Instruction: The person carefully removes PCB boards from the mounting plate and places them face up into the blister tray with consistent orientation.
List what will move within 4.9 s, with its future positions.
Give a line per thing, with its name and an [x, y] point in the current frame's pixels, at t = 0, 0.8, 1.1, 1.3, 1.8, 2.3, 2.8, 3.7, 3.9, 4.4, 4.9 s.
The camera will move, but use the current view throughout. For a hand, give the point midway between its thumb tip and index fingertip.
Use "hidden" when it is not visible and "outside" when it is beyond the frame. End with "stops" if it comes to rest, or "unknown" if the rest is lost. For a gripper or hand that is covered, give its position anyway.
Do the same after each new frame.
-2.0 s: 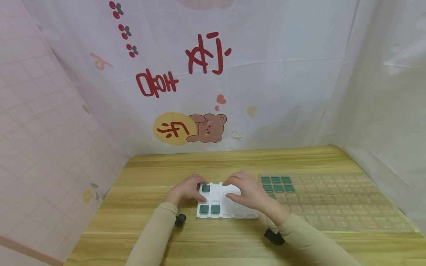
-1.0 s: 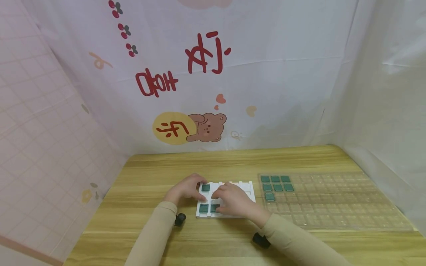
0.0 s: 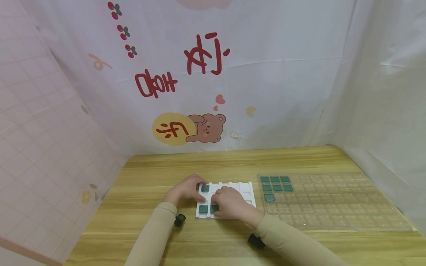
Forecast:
small green square PCB: [214, 208] [213, 209] [213, 209] [214, 209] [214, 209] [215, 207] [218, 205] [229, 201] [233, 201] [246, 199] [262, 198]
right hand: [216, 211] [216, 211] [216, 211] [216, 211] [215, 211] [217, 208] [219, 208] [229, 204] [233, 204] [247, 203] [263, 201]

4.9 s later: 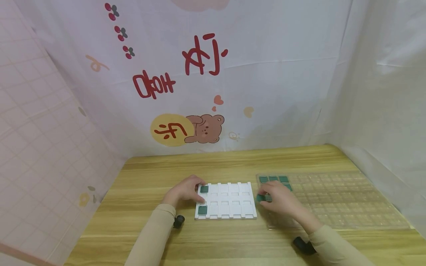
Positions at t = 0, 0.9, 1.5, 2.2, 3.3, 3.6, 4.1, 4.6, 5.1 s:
small green square PCB: [261, 198] [279, 196] stops
right hand: [262, 201] [280, 199] [282, 198] [281, 197] [280, 198] [280, 198] [280, 196] [276, 194] [265, 190]

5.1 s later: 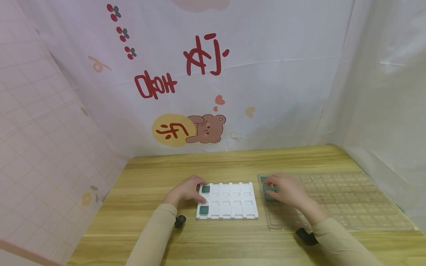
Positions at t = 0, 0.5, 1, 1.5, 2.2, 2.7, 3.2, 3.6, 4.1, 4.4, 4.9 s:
right hand: [267, 190] [248, 185] [235, 186] [221, 188] [211, 188] [207, 189] stops

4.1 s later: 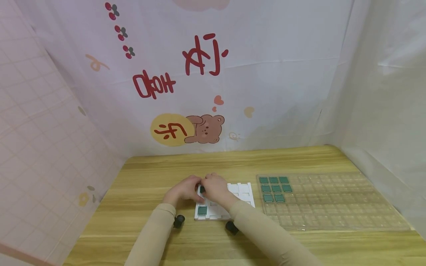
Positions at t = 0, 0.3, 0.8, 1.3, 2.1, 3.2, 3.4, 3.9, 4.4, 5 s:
small green square PCB: [202, 189] [202, 190] [203, 189] [204, 189] [208, 189] [222, 190] [229, 189] [246, 187] [265, 185] [278, 186]
right hand: [204, 191] [205, 192] [204, 191] [204, 192] [208, 191] [222, 192] [228, 192] [247, 191] [265, 188] [279, 189]

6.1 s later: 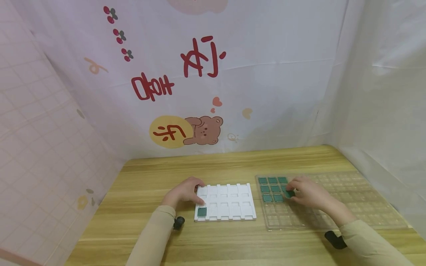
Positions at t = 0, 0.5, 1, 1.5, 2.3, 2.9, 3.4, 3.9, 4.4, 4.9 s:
right hand: [292, 197] [291, 198] [291, 199] [291, 199] [288, 197] [275, 195] [258, 193] [242, 195] [226, 198] [212, 205]

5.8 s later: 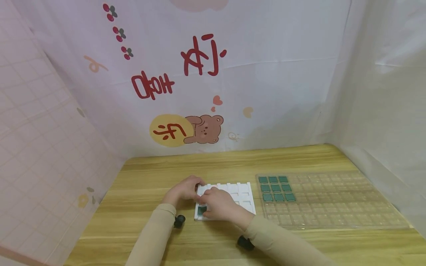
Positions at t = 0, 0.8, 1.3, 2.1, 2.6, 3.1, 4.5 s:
small green square PCB: [202, 210] [201, 211] [201, 211] [201, 211] [201, 210] [201, 210] [231, 195]
right hand: [203, 211] [203, 213] [200, 210] [203, 213] [203, 213] [202, 212] [231, 198]

